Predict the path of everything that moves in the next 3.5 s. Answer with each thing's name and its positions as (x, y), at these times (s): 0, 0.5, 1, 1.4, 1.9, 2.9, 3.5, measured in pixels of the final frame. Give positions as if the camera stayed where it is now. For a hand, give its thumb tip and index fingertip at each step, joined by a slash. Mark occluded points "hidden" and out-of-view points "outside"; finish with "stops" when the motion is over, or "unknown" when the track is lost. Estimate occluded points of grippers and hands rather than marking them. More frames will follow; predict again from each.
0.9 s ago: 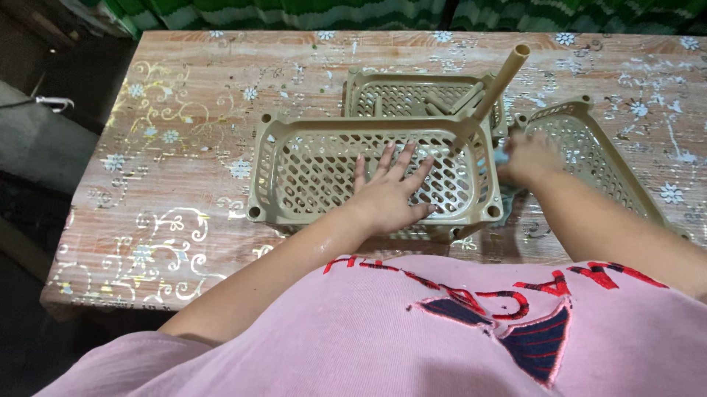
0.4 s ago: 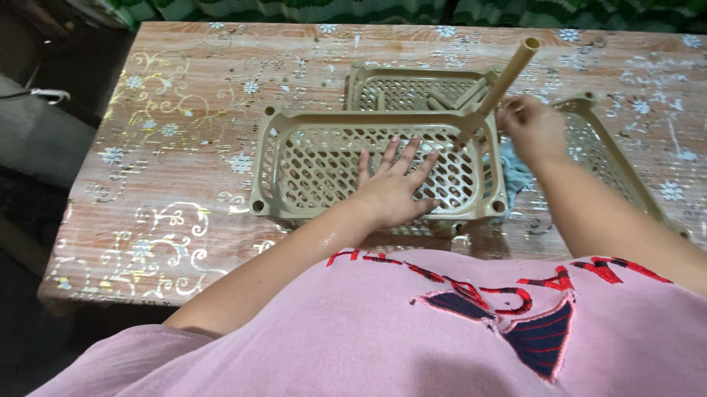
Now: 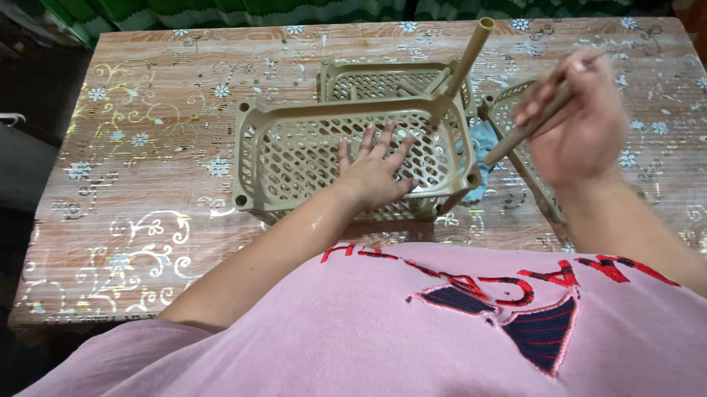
beige plastic tube: (535, 119) (501, 156) (499, 155) (498, 154) (498, 154) (498, 154) hidden
beige plastic tube: hidden hidden hidden hidden hidden (534, 53) (330, 35)
left hand: (416, 183)/(411, 135) (419, 183)/(413, 135) (419, 184)/(414, 136) (414, 187)/(411, 138) (420, 183)/(415, 135) (417, 182)/(414, 138) (258, 104)/(254, 97)
right hand: (591, 67)/(575, 87) (538, 103)/(524, 134) (503, 120)/(507, 150) (500, 77)/(485, 85) (435, 101)/(436, 97) (502, 58)/(509, 59) (325, 24)/(335, 1)

